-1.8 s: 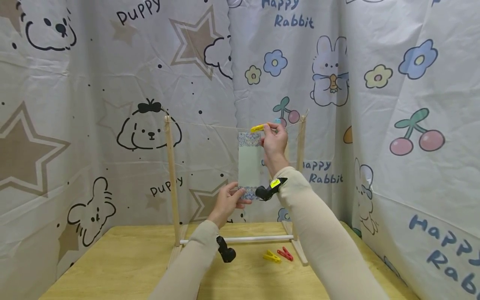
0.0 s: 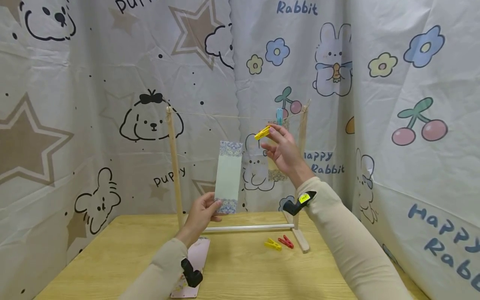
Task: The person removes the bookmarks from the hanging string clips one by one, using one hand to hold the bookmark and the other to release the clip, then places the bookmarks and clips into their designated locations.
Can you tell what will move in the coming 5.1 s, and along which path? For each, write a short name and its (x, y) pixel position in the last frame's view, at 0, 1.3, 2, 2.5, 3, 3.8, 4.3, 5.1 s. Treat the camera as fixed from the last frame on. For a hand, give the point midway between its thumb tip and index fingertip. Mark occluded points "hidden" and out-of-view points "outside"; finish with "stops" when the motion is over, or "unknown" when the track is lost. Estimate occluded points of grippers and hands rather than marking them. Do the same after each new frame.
green bookmark with blue patterned ends: (228, 178) (216, 204) (207, 221) (203, 231) (200, 248) (193, 270) stops
yellow clothespin: (263, 133) (266, 183) (273, 207) (277, 229) (277, 243) (275, 246) (276, 248) (275, 254)
left hand: (222, 198) (213, 225) (203, 240) (195, 249) (191, 262) (183, 279) (182, 284) (180, 286)
right hand: (267, 128) (267, 175) (274, 197) (274, 216) (269, 229) (266, 243) (269, 246) (268, 251)

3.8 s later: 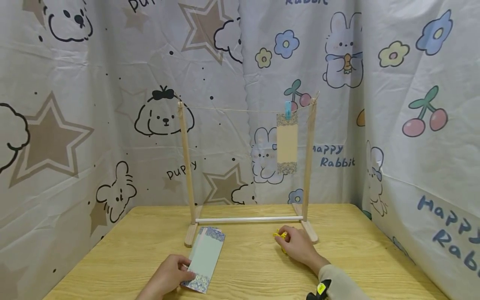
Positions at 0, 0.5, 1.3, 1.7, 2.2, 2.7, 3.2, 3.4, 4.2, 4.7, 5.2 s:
green bookmark with blue patterned ends: (205, 257) (204, 258) (203, 260) (203, 261) (205, 240) stops
yellow clothespin: (283, 237) (285, 239) (284, 245) (283, 246) (285, 250) stops
left hand: (195, 266) (195, 270) (193, 272) (193, 272) (199, 255) (208, 233) (220, 219) (226, 213) (238, 198) (253, 188) (265, 175)
right hand: (275, 234) (277, 237) (277, 242) (277, 243) (277, 235) (289, 208) (293, 204) (291, 199) (296, 172) (296, 151) (296, 128)

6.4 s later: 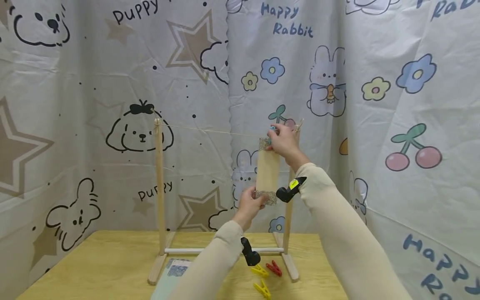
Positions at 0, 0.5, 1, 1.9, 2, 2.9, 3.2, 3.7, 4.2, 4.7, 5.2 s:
beige bookmark with patterned ends: (267, 171) (265, 172) (267, 173) (262, 173) (261, 174) (241, 188) (232, 195) (216, 209) (211, 216) (196, 234) (181, 251)
blue clothespin: (271, 136) (270, 139) (270, 139) (272, 133) (272, 133) (266, 155) (261, 164) (262, 176) (266, 198) (273, 230) (275, 258)
left hand: (267, 190) (264, 190) (265, 192) (263, 194) (261, 195) (239, 209) (231, 217) (215, 232) (210, 237) (194, 255) (178, 273)
right hand: (268, 128) (268, 131) (270, 131) (280, 130) (281, 130) (266, 146) (260, 154) (260, 167) (263, 187) (268, 218) (269, 246)

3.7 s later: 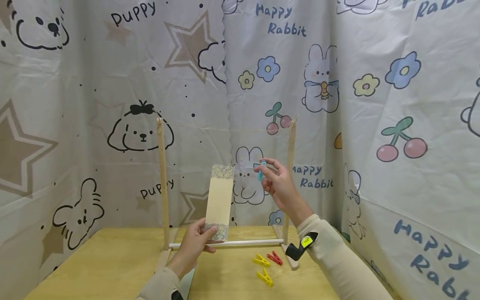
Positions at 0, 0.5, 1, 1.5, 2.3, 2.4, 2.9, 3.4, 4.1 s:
beige bookmark with patterned ends: (219, 203) (214, 209) (200, 226) (186, 243) (174, 268) (174, 271) (178, 286) (179, 289) (179, 292)
blue clothespin: (261, 171) (265, 191) (273, 221) (276, 247) (283, 262) (283, 263) (283, 263) (281, 268) (282, 268)
left hand: (218, 226) (213, 230) (198, 247) (184, 265) (170, 283) (169, 284) (170, 295) (172, 299) outside
right hand: (259, 162) (262, 181) (268, 211) (270, 237) (276, 259) (276, 260) (276, 260) (275, 265) (275, 265)

